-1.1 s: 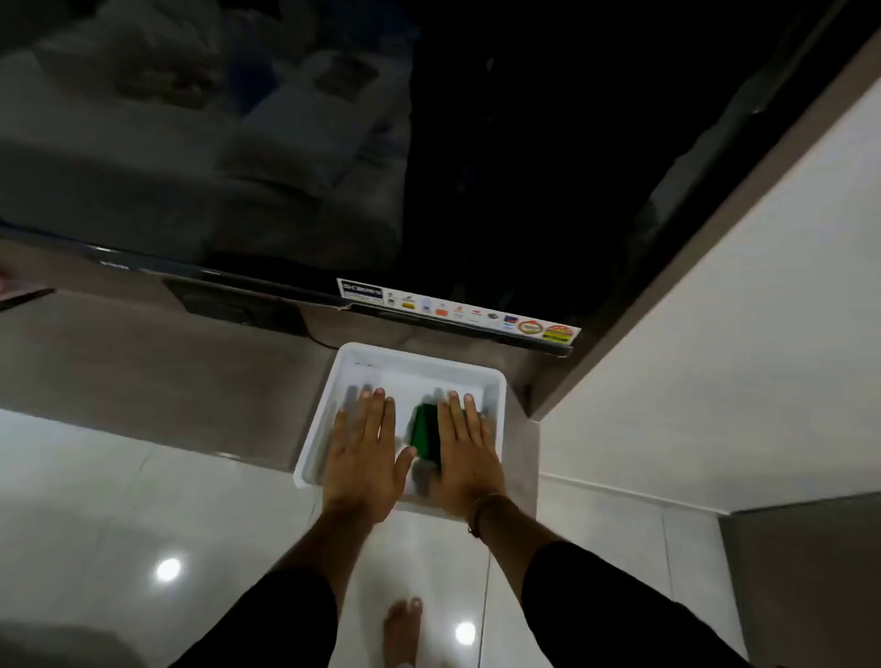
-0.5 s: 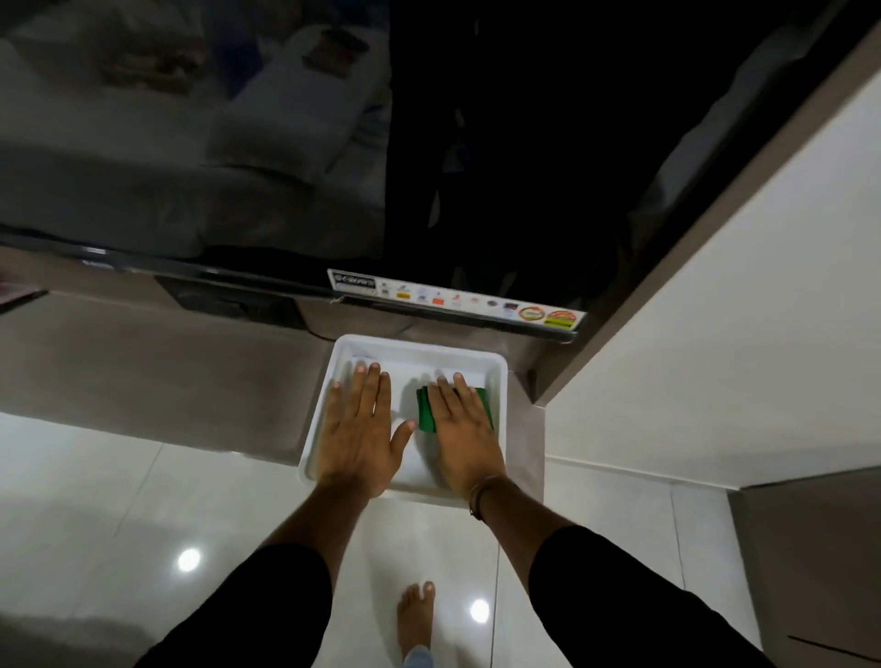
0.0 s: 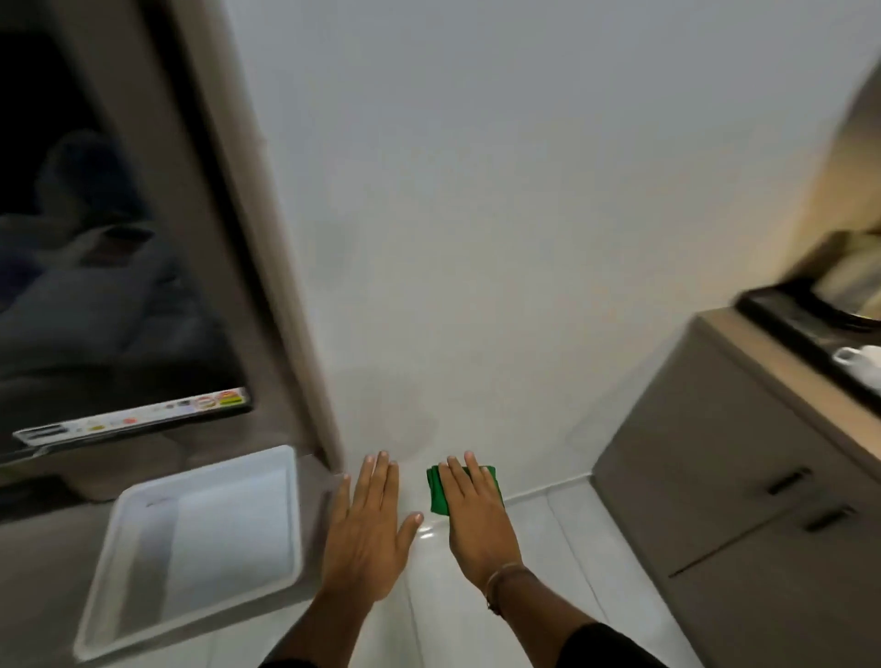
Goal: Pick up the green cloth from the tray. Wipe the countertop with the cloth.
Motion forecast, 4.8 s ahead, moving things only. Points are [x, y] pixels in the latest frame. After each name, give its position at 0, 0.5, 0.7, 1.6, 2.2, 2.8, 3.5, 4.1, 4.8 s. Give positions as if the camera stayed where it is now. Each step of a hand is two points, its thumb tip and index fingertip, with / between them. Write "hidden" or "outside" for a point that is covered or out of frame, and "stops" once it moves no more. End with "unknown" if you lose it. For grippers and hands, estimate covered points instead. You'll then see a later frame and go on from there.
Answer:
green cloth: [460, 488] [862, 547] outside outside outside outside outside outside outside
left hand: [437, 509]/[405, 464] [813, 539]/[775, 471] outside outside outside stops
right hand: [478, 516]/[461, 458] [877, 586]/outside outside outside outside outside outside outside outside

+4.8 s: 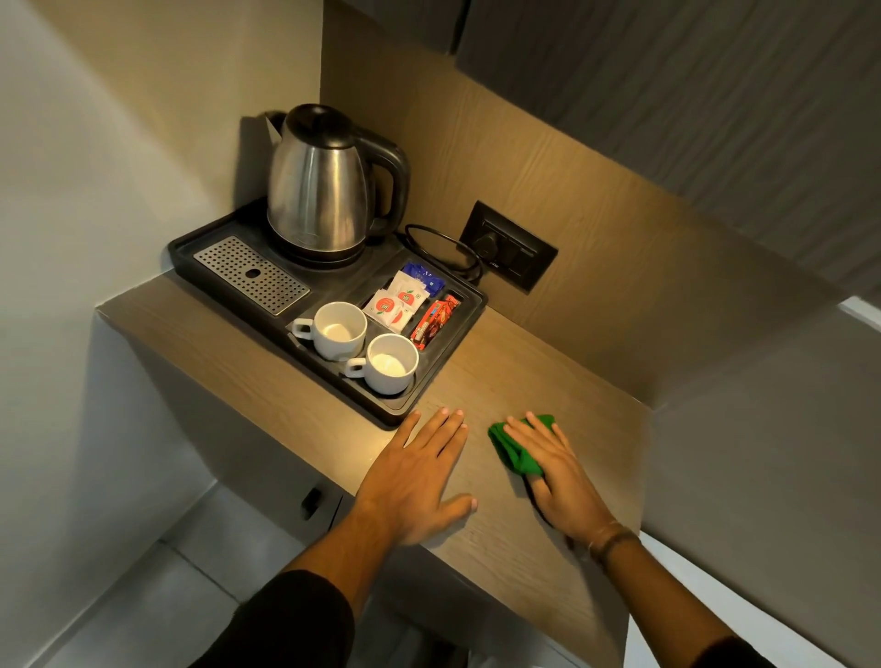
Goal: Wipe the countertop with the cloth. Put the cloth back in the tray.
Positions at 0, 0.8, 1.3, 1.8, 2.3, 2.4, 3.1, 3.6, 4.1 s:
green cloth: [520, 443] [462, 378] [447, 401] [496, 397] [526, 469] [545, 457] [554, 589] outside hidden
left hand: [478, 492]/[464, 421] [479, 493]/[466, 421] [479, 494]/[463, 434] [478, 493]/[466, 421] [482, 498]/[471, 424] [479, 491]/[466, 419] [478, 495]/[465, 422] outside unknown
right hand: [536, 462]/[509, 413] [474, 386]/[450, 367] [460, 402]/[430, 386] [514, 419]/[485, 394] [543, 503]/[513, 448] [554, 500]/[533, 435] [560, 633]/[556, 550] outside unknown

